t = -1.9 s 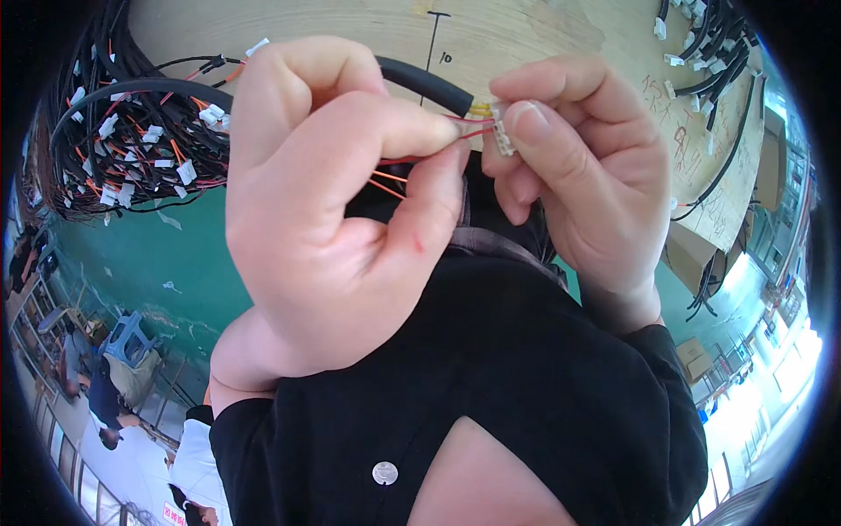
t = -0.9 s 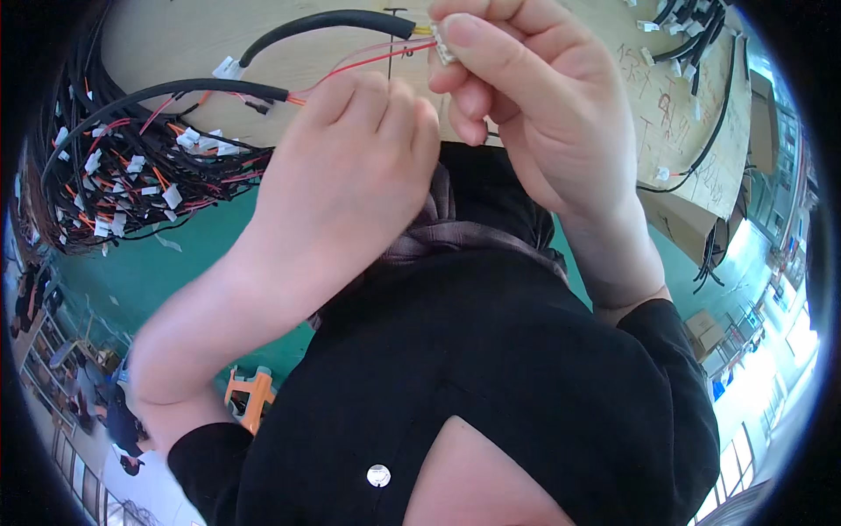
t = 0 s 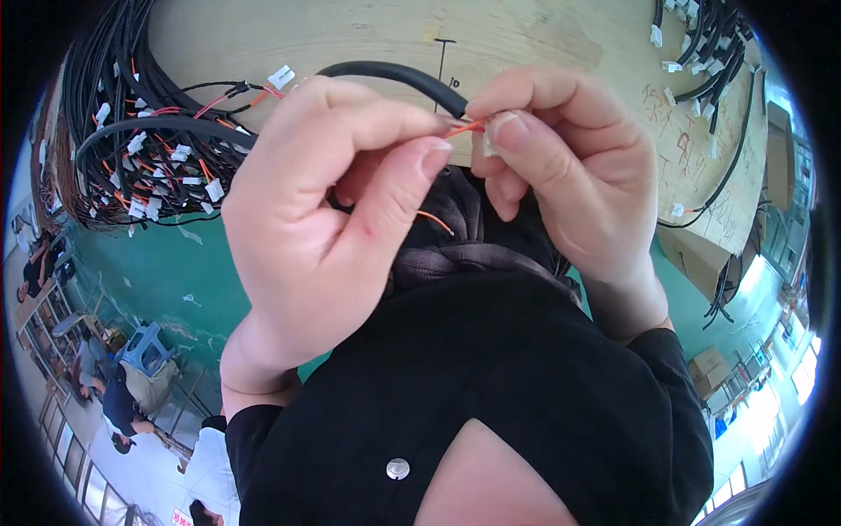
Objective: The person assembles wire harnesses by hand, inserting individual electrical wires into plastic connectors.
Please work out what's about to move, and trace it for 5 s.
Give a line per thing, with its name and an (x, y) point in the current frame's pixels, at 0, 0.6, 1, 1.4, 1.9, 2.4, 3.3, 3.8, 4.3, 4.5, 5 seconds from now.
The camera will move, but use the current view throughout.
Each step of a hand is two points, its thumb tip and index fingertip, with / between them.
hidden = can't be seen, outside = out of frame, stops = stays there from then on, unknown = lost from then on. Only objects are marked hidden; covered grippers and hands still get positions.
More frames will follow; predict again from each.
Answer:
long black cable with red and orange wires: (177, 122) (196, 126) (202, 128) (200, 127) (203, 126) (201, 129) (205, 133) (199, 134) (237, 94) (239, 85) (205, 120)
short black cable with white connectors: (394, 71) (395, 86) (399, 92) (394, 81) (390, 78) (386, 81) (382, 86) (378, 79) (379, 59) (399, 56) (397, 54)
left hand: (422, 147)/(422, 142) (440, 163)/(444, 158) (447, 166)/(449, 170) (454, 169)/(453, 185) (450, 160)/(457, 169) (454, 161)/(462, 165) (452, 165)/(458, 167) (444, 164)/(447, 163) (410, 187)/(414, 174) (377, 175)/(375, 166) (443, 150)/(446, 135)
right hand: (513, 130)/(474, 103) (527, 122)/(488, 85) (524, 127)/(487, 93) (522, 132)/(500, 95) (515, 125)/(488, 93) (504, 137)/(485, 103) (494, 153)/(479, 114) (495, 139)/(479, 105) (502, 78)/(478, 70) (515, 75)/(488, 68) (519, 79)/(489, 68)

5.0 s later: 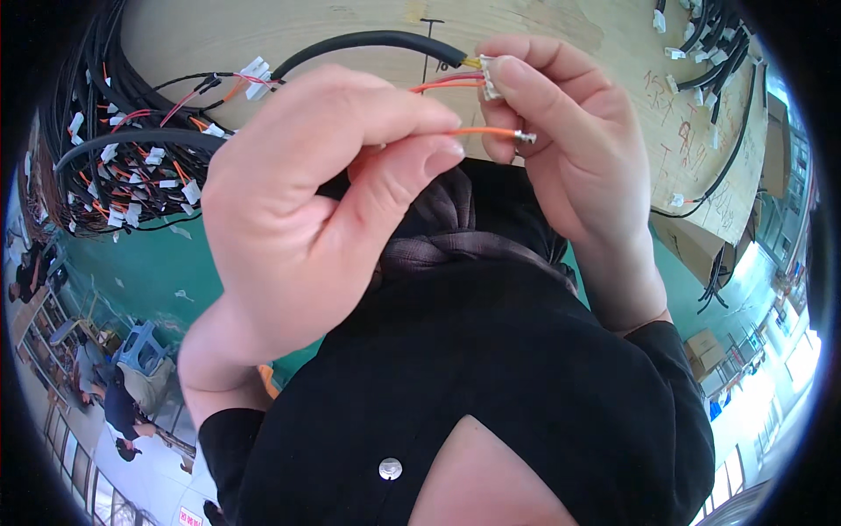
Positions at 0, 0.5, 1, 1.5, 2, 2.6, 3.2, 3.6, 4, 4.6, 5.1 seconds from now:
long black cable with red and orange wires: (158, 135) (158, 141) (156, 145) (155, 136) (153, 138) (156, 134) (117, 124) (52, 193) (380, 95) hidden (26, 220)
short black cable with white connectors: (372, 38) (367, 63) (366, 67) (375, 80) (362, 75) (363, 80) (415, 142) (410, 131) (404, 116) (380, 90) (255, 106)
left hand: (426, 146)/(429, 129) (414, 152)/(413, 144) (419, 162)/(414, 162) (417, 160)/(424, 155) (416, 155)/(424, 144) (417, 159)/(423, 152) (440, 182)/(433, 134) (405, 272)/(453, 235) outside outside (207, 55)/(263, 38)
right hand: (513, 63)/(478, 51) (535, 94)/(481, 76) (529, 95)/(481, 75) (526, 97)/(481, 78) (513, 111)/(476, 96) (502, 129)/(477, 105) (515, 67)/(496, 53) outside outside outside (327, 128)/(269, 137)

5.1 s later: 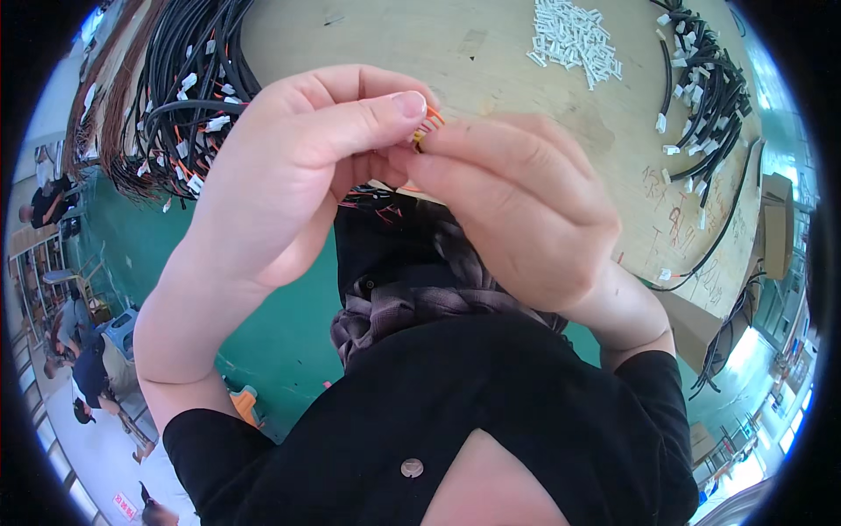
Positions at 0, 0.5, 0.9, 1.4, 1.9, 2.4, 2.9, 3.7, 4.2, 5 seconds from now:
long black cable with red and orange wires: (197, 104) (225, 105) (231, 114) (234, 121) (234, 119) (237, 117) (233, 127) (251, 135) (203, 114) (89, 284)
short black cable with white connectors: (418, 139) (457, 154) (477, 153) (466, 159) (472, 170) (474, 178) (454, 220) (462, 229) (483, 72) (376, 35)
small white connector locking clip: hidden hidden (462, 142) (459, 153) (461, 161) (466, 167) (466, 188) (477, 189) (615, 29) hidden
left hand: (407, 99)/(429, 103) (404, 103)/(441, 101) (414, 129)/(455, 118) (434, 149)/(468, 142) (418, 138)/(452, 127) (435, 153)/(446, 144) (455, 171)/(450, 147) (426, 211)/(437, 174) (425, 163)/(424, 121) (129, 309)/(134, 282)
right hand: (451, 167)/(438, 157) (487, 167)/(492, 123) (457, 181)/(462, 106) (464, 197)/(465, 122) (461, 203)/(465, 136) (469, 203)/(469, 142) (487, 195)/(468, 155) (504, 197)/(493, 151) (626, 50)/(595, 12) unknown

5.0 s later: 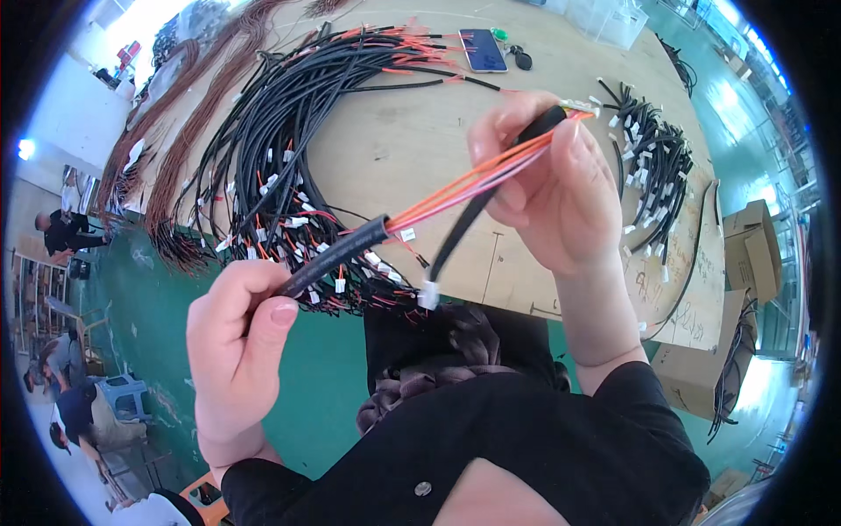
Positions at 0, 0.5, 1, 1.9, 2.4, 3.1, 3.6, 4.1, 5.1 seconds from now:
long black cable with red and orange wires: (315, 267) (492, 286) (607, 262) (612, 198) (607, 209) (215, 258) (246, 99) hidden hidden
short black cable with white connectors: (476, 204) (541, 289) (644, 261) (761, 192) (740, 180) (205, 218) hidden hidden hidden
small white connector locking clip: (576, 108) hidden hidden (786, 229) (789, 151) (201, 164) hidden hidden hidden
long black cable with red and orange wires: hidden hidden hidden hidden hidden hidden (329, 97) (371, 84) (319, 133)
left hand: (300, 304)/(288, 296) (414, 318)/(403, 287) (490, 338)/(478, 318) (335, 315)/(342, 332) (304, 358)/(300, 371) (238, 305)/(248, 311) (321, 64)/(299, 61) (359, 91)/(359, 82) (288, 160)/(287, 155)
right hand: (563, 113)/(506, 113) (606, 212)/(598, 214) (748, 211)/(710, 226) (749, 150)/(735, 136) (748, 152)/(731, 138) (394, 303)/(377, 264) (584, 215)/(493, 196) (681, 244)/(652, 267) (383, 72)/(382, 71)

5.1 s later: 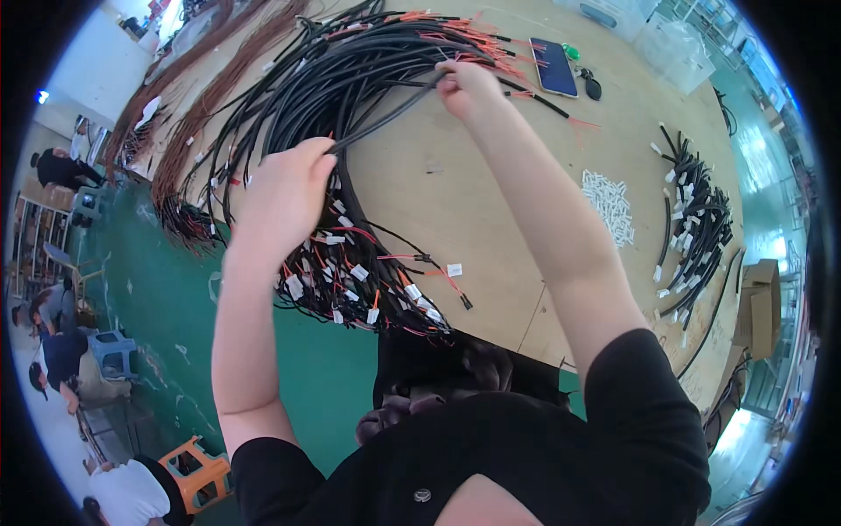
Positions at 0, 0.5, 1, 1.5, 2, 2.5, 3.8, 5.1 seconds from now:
long black cable with red and orange wires: (374, 126) (447, 264) (419, 241) (465, 232) (467, 257) (483, 265) (568, 322) (532, 338)
bunch of short black cables: (696, 270) (696, 270) (696, 270) (696, 270) (685, 279) (701, 297) (645, 325) (645, 325)
short black cable with white connectors: hidden hidden hidden hidden hidden hidden (655, 357) (569, 362)
left hand: (339, 158)/(337, 150) (378, 249)/(382, 236) (421, 111)/(428, 120) (469, 219)/(472, 240) (474, 252)/(478, 276) (487, 261)/(487, 284) (578, 328)/(574, 331) (536, 339)/(540, 335)
right hand: (453, 68)/(453, 67) (472, 193)/(464, 201) (436, 166)/(426, 174) (562, 215)/(556, 207) (682, 248)/(715, 260) (712, 281)/(718, 286) (689, 347)/(696, 332) (588, 325)/(575, 322)

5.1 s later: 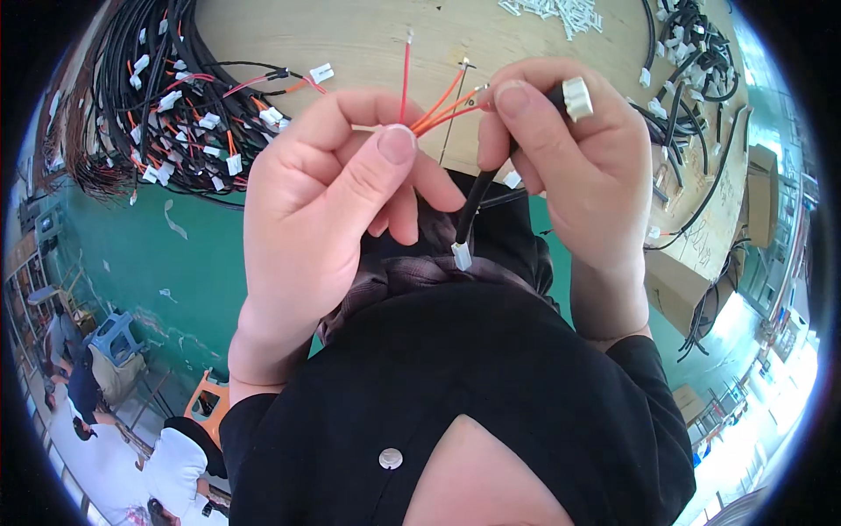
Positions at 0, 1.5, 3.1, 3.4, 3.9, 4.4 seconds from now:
long black cable with red and orange wires: (414, 129) (410, 159) (447, 155) (435, 152) (429, 160) (427, 154)
short black cable with white connectors: (497, 164) (500, 182) (436, 94) (432, 91) (419, 104) (420, 107)
left hand: (397, 119)/(428, 121) (401, 140)/(423, 119) (466, 139)/(473, 129) (461, 138)/(468, 132) (458, 147)/(462, 141) (454, 143)/(458, 137)
right hand: (519, 90)/(493, 90) (544, 163)/(503, 97) (536, 117)/(496, 111) (534, 115)/(496, 107) (523, 127)/(494, 120) (523, 129)/(490, 122)

